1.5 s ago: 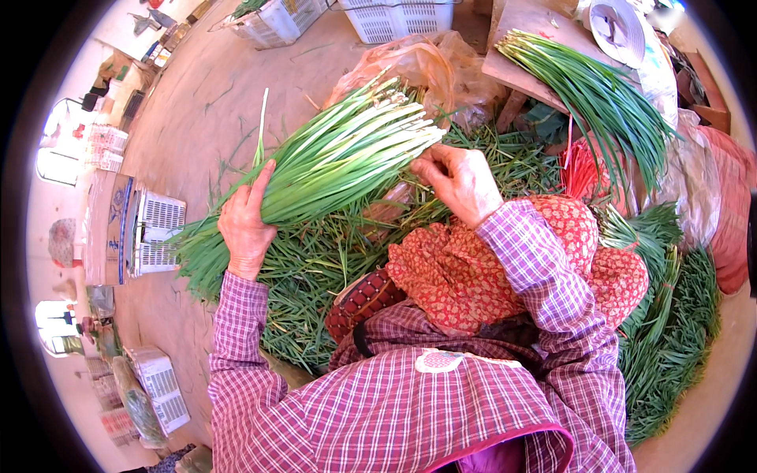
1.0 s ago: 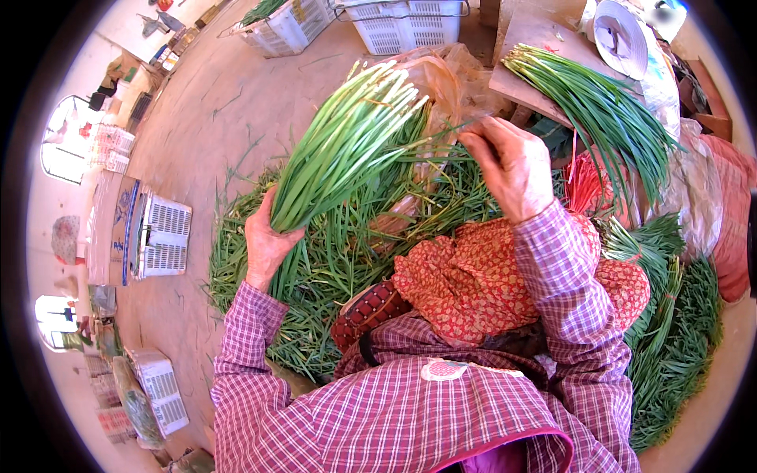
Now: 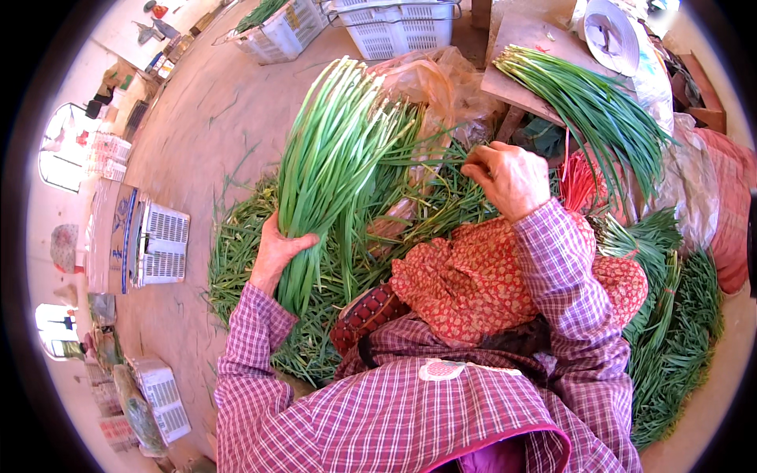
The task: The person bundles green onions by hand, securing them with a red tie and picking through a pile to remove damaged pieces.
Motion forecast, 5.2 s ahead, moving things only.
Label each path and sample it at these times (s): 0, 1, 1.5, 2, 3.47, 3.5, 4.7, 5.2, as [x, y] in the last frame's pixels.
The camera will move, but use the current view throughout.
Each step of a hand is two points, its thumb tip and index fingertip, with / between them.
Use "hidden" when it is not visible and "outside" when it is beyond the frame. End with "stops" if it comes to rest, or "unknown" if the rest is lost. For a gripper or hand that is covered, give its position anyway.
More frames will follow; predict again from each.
bunch of green onions: [331, 166] [335, 196] [324, 206] [329, 211] [344, 218] [345, 218] [349, 219] [339, 207]
left hand: [315, 238]/[302, 203] [314, 276]/[324, 245] [303, 290]/[321, 262] [308, 297]/[325, 266] [323, 298]/[333, 271] [324, 298]/[332, 270] [333, 297]/[340, 264] [324, 283]/[334, 259]
right hand: [460, 167]/[472, 168] [485, 119]/[492, 107] [444, 127]/[442, 129] [394, 140]/[413, 100] [424, 127]/[424, 130] [439, 115]/[436, 120] [383, 165]/[386, 155] [468, 166]/[468, 158]

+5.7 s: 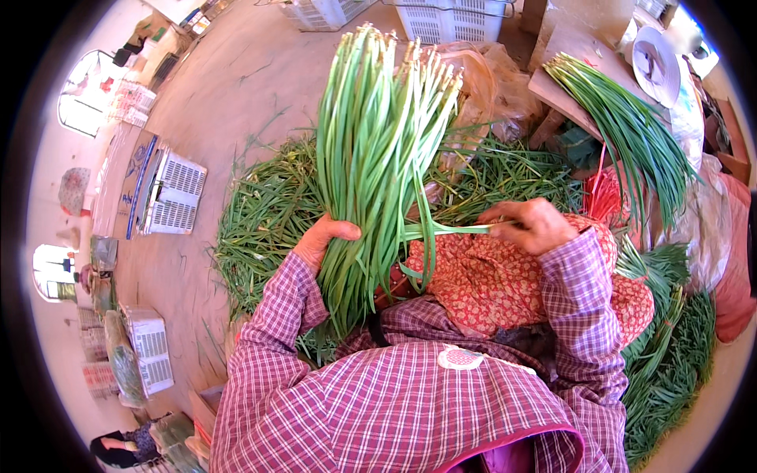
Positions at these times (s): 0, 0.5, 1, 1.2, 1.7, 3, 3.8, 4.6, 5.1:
bunch of green onions: [376, 163] [410, 176] [487, 134] [569, 158] [581, 188] [562, 175] [286, 54] [348, 110] [293, 147]
left hand: [350, 234]/[366, 210] [377, 258]/[393, 229] [483, 215]/[488, 187] [577, 249]/[572, 201] [496, 289]/[527, 223] [551, 12]/[544, 0] outside outside [181, 29]/[202, 22]
right hand: [496, 233]/[490, 219] [504, 156]/[507, 147] [612, 71]/[540, 52] [638, 83]/[579, 65] [639, 165]/[592, 131] [588, 33]/[568, 5] outside outside outside

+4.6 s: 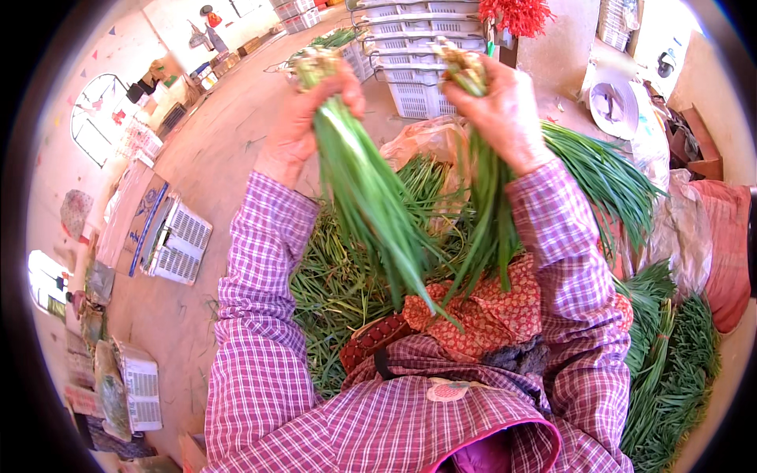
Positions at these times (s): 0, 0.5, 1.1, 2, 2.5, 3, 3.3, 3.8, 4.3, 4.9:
bunch of green onions: [364, 177] [331, 199] [426, 211] [381, 172] [368, 158] [390, 166] [392, 168] [394, 170] [393, 172] [396, 176]
left hand: [337, 79]/[344, 73] [257, 98]/[267, 95] [375, 87]/[402, 79] [333, 58]/[331, 48] [348, 52]/[340, 45] [392, 59]/[378, 51] [394, 62]/[384, 55] [411, 77]/[397, 58] [413, 91]/[400, 73] [420, 80]/[407, 66]
right hand: [442, 89]/[451, 73] [424, 103]/[428, 78] [390, 97]/[400, 68] [444, 183]/[444, 159] [396, 195]/[397, 190] [402, 156]/[410, 143] [406, 154]/[414, 150] [423, 159]/[428, 165] [443, 167]/[444, 172] [406, 160]/[414, 155]

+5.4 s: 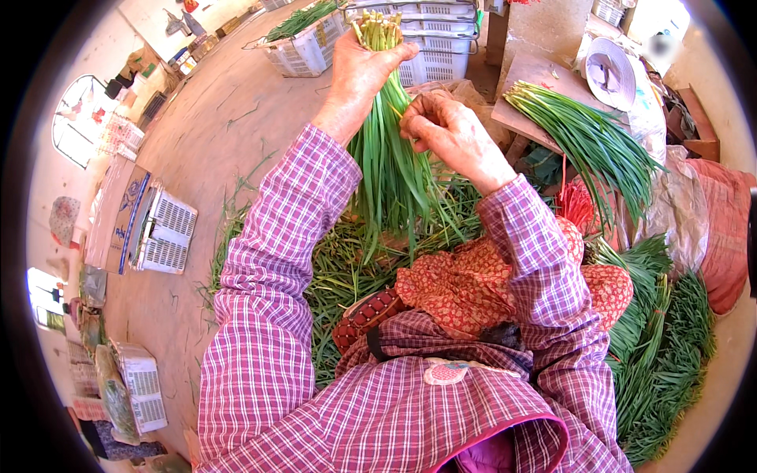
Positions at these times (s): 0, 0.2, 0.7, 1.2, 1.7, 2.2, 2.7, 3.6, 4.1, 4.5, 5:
bunch of green onions: [388, 144] [388, 145] [379, 151] [461, 229] [491, 249] [479, 240] [474, 238] [487, 239] [490, 246] [487, 249] [478, 248]
left hand: [417, 50]/[400, 32] [420, 52]/[404, 37] [408, 59]/[392, 43] [577, 290]/[584, 281] [574, 364]/[576, 355] [571, 374]/[588, 366] [558, 376]/[578, 369] [565, 377]/[582, 368] [563, 368]/[572, 358] [567, 368]/[570, 358] [567, 367]/[585, 355]
right hand: [410, 121]/[411, 128] [413, 120]/[412, 127] [461, 149]/[448, 154] [557, 185]/[553, 182] [548, 259]/[549, 255] [515, 279]/[515, 271] [503, 284]/[514, 277] [484, 336]/[475, 329] [538, 232]/[547, 225] [561, 221]/[556, 230] [505, 206]/[505, 200]

